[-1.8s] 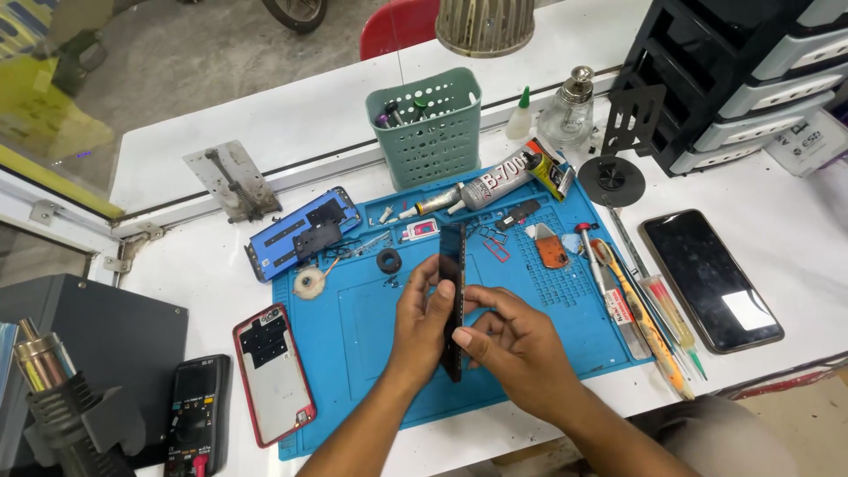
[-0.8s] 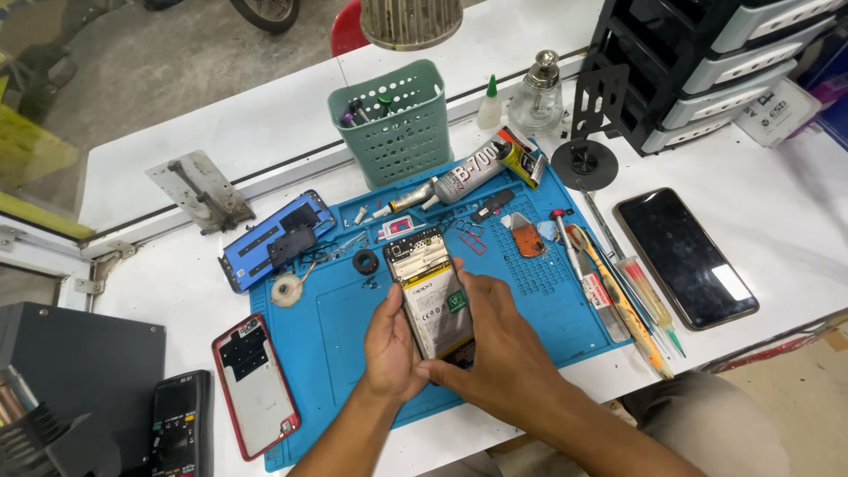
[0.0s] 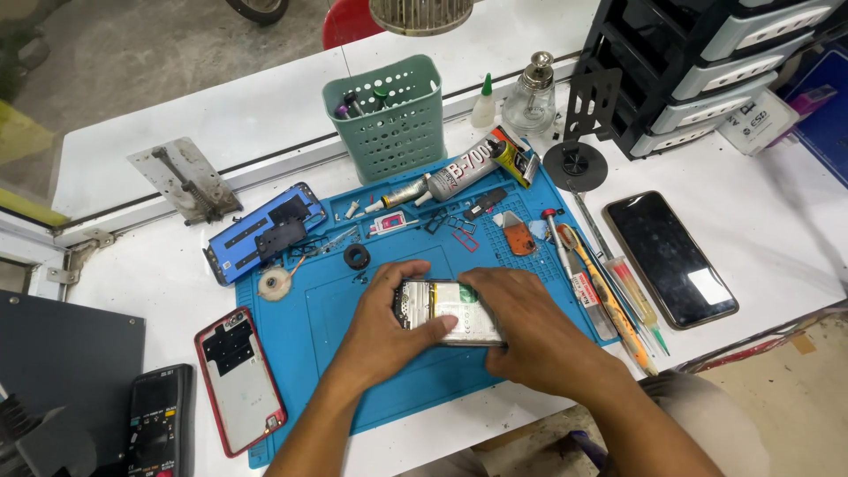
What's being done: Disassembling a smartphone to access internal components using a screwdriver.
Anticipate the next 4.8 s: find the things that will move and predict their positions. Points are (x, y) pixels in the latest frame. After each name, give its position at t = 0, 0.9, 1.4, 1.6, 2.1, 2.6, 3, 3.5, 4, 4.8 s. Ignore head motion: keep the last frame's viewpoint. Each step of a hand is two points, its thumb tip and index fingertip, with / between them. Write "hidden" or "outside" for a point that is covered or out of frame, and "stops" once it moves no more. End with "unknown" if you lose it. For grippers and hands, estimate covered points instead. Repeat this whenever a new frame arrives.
opened smartphone with exposed battery: (453, 313) (479, 315) (478, 315) (473, 319) (458, 323) (452, 323) (454, 325) (447, 325) (452, 326) (457, 324)
silver screwdriver with red cap: (560, 248) (559, 241) (565, 229) (560, 239) (463, 263) (443, 267) (415, 270) (429, 268) stops
left hand: (452, 322)/(427, 269) (463, 355)/(437, 294) (465, 360)/(442, 290) (454, 363)/(425, 288) (444, 367)/(420, 299) (439, 347)/(412, 303) (440, 346)/(414, 297) (415, 357)/(407, 306) (420, 349)/(414, 307) (432, 366)/(407, 310)
right hand: (498, 364)/(460, 283) (561, 267)/(572, 244) (570, 249)/(572, 213) (553, 261)/(589, 197) (453, 283)/(477, 217) (441, 282)/(453, 221) (413, 283)/(400, 234) (418, 276)/(418, 234) (422, 281)/(413, 237) (429, 267)/(420, 229)

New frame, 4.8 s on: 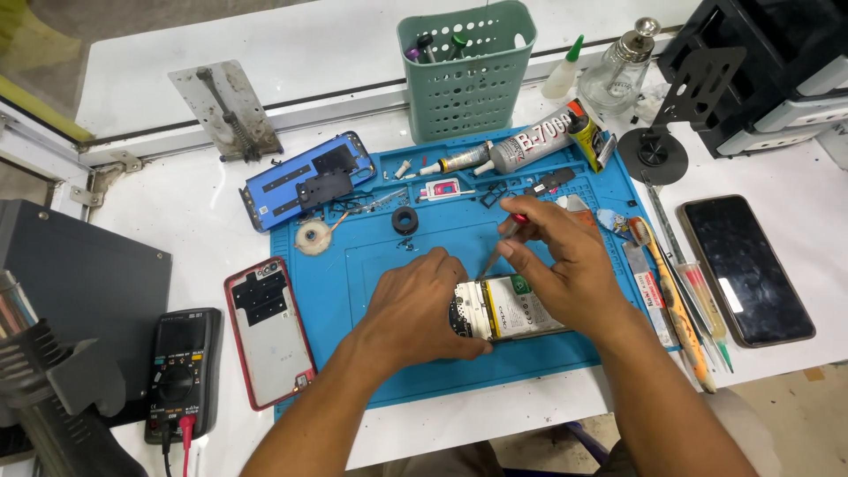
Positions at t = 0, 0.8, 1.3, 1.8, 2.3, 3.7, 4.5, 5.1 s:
left hand: (479, 346)/(458, 284) (473, 344)/(457, 285) (466, 353)/(459, 287) (470, 302)/(465, 283) (463, 294)/(461, 288) (463, 296)/(452, 305) (464, 293)/(470, 288) (463, 295)/(469, 290)
right hand: (503, 243)/(502, 201) (491, 254)/(494, 209) (489, 261)/(490, 221) (479, 273)/(479, 220) (485, 264)/(484, 218) (484, 269)/(488, 210) (496, 266)/(498, 203) (496, 266)/(504, 202)

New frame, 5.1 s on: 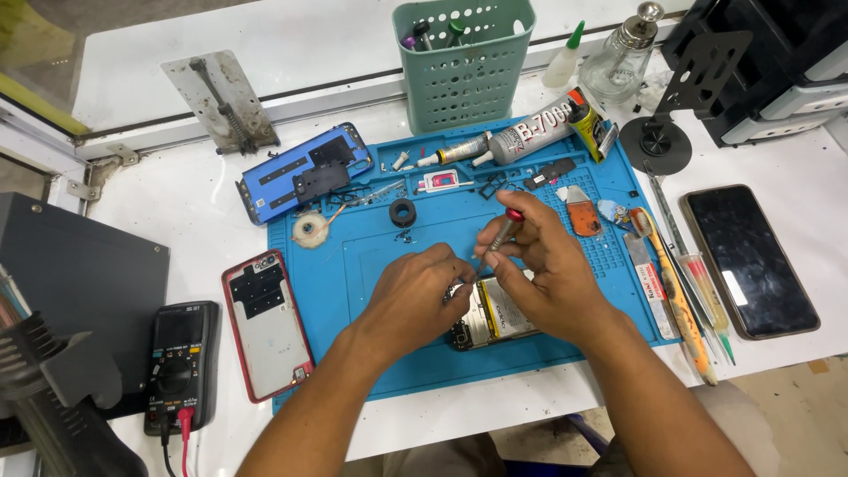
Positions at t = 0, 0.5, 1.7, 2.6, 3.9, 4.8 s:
silver screwdriver with red cap: (498, 241) (501, 240) (506, 230) (510, 228) (496, 249) (495, 273)
left hand: (460, 289)/(466, 283) (462, 285)/(465, 282) (459, 288)/(463, 281) (456, 276)/(471, 274) (445, 254)/(447, 268) (451, 230)/(449, 235)
right hand: (493, 259)/(499, 193) (499, 255)/(506, 189) (504, 243)/(527, 171) (513, 238)/(541, 172) (493, 261)/(502, 194) (481, 280)/(489, 235)

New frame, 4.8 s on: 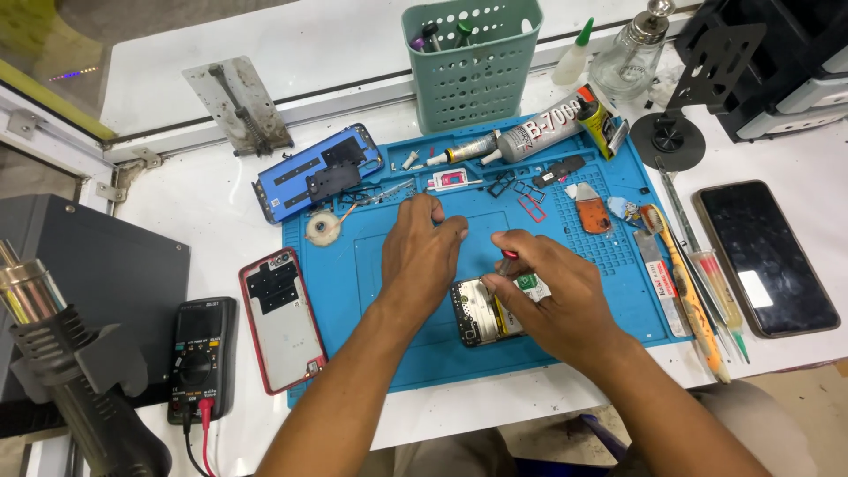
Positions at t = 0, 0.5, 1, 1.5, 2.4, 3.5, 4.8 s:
left hand: (461, 227)/(460, 232) (452, 233)/(459, 229) (450, 246)/(465, 221) (463, 255)/(471, 245) (469, 267)/(480, 265) (468, 294)/(466, 301) (474, 296)/(467, 301)
right hand: (490, 275)/(498, 230) (493, 272)/(497, 226) (490, 271)/(501, 216) (497, 283)/(496, 244) (503, 264)/(503, 222) (502, 280)/(494, 239) (495, 276)/(494, 231)

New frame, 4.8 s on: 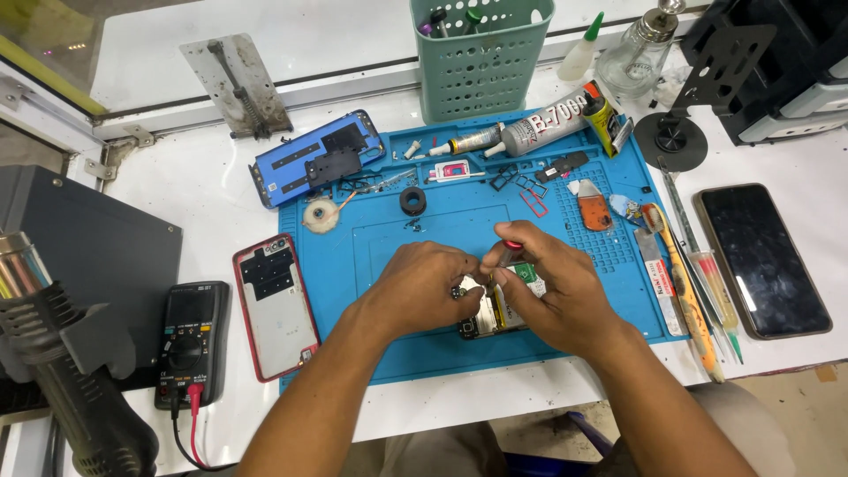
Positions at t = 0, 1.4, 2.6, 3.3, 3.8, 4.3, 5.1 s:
silver screwdriver with red cap: (502, 261) (513, 253) (500, 301) (506, 311) (501, 318) (496, 324) (509, 305)
left hand: (471, 290)/(464, 295) (476, 296)/(477, 295) (460, 261)/(463, 252) (454, 226)/(453, 227) (468, 217)/(471, 212) (458, 223)/(467, 216) (459, 321)/(469, 314)
right hand: (495, 270)/(496, 225) (506, 267)/(522, 206) (487, 331)/(487, 295) (497, 326)/(505, 289) (480, 359)/(467, 333) (485, 349)/(472, 330) (512, 314)/(503, 273)

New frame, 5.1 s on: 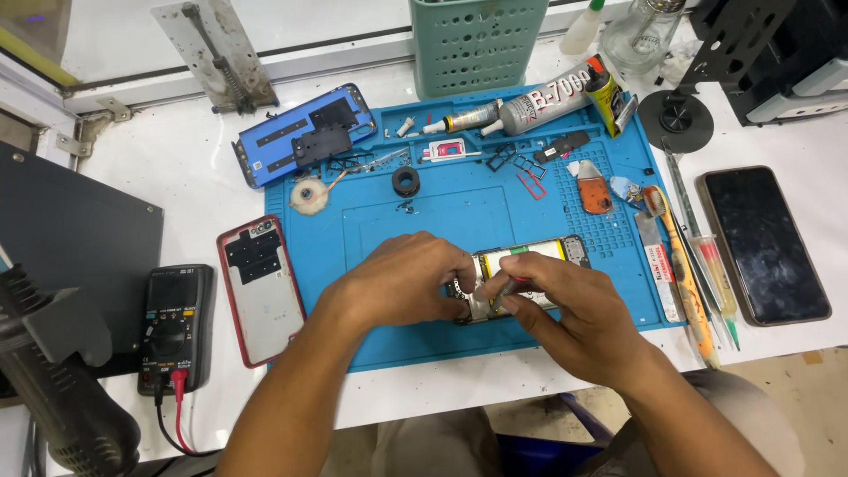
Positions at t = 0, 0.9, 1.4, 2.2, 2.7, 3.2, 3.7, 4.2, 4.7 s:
left hand: (451, 306)/(462, 299) (446, 325)/(458, 265) (448, 319)/(455, 260) (448, 318)/(453, 261) (445, 316)/(455, 255) (458, 287)/(466, 288) (469, 305)/(475, 308) (471, 301)/(469, 311) (472, 306)/(477, 312)
right hand: (506, 300)/(498, 258) (496, 313)/(495, 283) (503, 304)/(490, 269) (509, 310)/(499, 276) (504, 297)/(506, 252) (500, 299)/(503, 254) (503, 299)/(500, 261) (504, 299)/(500, 253) (507, 293)/(510, 245)

